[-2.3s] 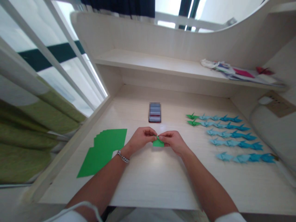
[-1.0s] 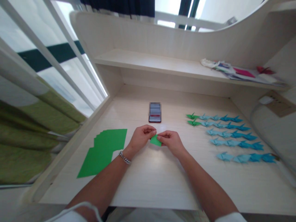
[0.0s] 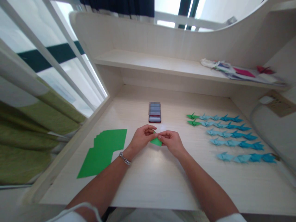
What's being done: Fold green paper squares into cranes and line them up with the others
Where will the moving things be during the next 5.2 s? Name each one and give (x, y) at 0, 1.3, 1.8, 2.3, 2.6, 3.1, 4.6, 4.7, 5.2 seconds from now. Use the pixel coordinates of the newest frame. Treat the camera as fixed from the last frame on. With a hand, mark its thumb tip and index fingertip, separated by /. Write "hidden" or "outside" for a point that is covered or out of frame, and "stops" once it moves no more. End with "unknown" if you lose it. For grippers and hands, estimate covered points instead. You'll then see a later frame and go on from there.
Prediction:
folded green origami paper: (156, 141) (156, 143) (156, 142) (154, 139) (154, 138) (156, 143) (159, 129) (156, 130) (158, 136)
left hand: (158, 134)/(156, 129) (158, 136)/(156, 133) (157, 136)/(155, 133) (155, 133)/(152, 129) (155, 131)/(151, 128) (158, 136)/(155, 132) (159, 136)/(160, 132) (161, 135)/(160, 134) (162, 138)/(160, 138)
right hand: (158, 137)/(157, 136) (157, 139)/(158, 141) (157, 139)/(158, 141) (157, 138)/(159, 140) (158, 138)/(159, 140) (159, 139)/(158, 140) (164, 130)/(164, 131) (161, 132)/(162, 133) (162, 134)/(163, 134)

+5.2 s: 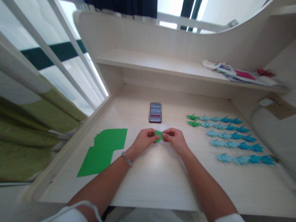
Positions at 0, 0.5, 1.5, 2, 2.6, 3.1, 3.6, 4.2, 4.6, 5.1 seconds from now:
left hand: (162, 138)/(161, 138) (160, 138)/(160, 135) (159, 138)/(160, 138) (160, 137)/(160, 137) (160, 139)/(161, 137) (158, 135)/(160, 134) (160, 137)/(160, 135) (159, 136)/(159, 133) (159, 135)/(158, 138) (158, 133)/(157, 136)
right hand: (162, 135)/(164, 134) (162, 137)/(162, 135) (163, 137)/(163, 133) (164, 137)/(163, 133) (162, 137)/(161, 136) (162, 136)/(162, 136) (160, 137)/(159, 138) (160, 138)/(159, 140) (160, 137)/(160, 139) (162, 133)/(161, 136)

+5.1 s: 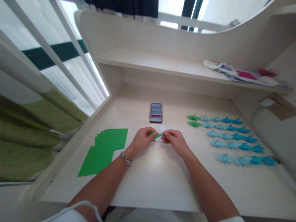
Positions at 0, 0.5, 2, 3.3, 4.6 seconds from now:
folded green origami paper: (156, 136) (156, 136) (160, 143) (161, 133) (161, 135)
left hand: (158, 133)/(158, 136) (159, 134)/(158, 136) (157, 141)/(159, 144) (160, 134)/(162, 135) (162, 135)/(161, 135)
right hand: (163, 133)/(162, 137) (161, 136)/(162, 138) (165, 140)/(165, 141) (159, 137)/(165, 128) (166, 133)/(163, 132)

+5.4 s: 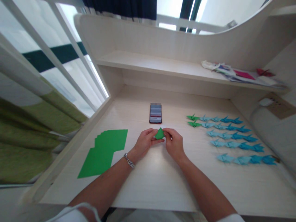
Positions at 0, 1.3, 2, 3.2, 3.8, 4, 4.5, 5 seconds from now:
left hand: (158, 131)/(159, 133) (159, 131)/(159, 134) (158, 131)/(159, 132) (157, 131)/(158, 128) (164, 137)/(164, 133) (162, 137)/(163, 130) (159, 133)/(160, 129) (160, 134)/(161, 130)
right hand: (167, 134)/(162, 130) (162, 135)/(160, 136) (159, 138)/(158, 139) (166, 128)/(159, 132) (163, 135)/(162, 136) (163, 135)/(162, 136) (162, 134)/(159, 137) (160, 135)/(159, 134)

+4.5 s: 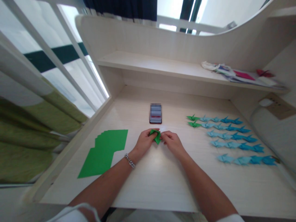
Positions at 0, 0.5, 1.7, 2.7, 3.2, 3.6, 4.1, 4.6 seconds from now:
left hand: (159, 133)/(160, 129) (160, 134)/(161, 130) (159, 139)/(162, 132) (160, 139)/(162, 132) (159, 137)/(162, 131) (161, 137)/(163, 133) (161, 136)/(163, 134) (160, 139)/(160, 142)

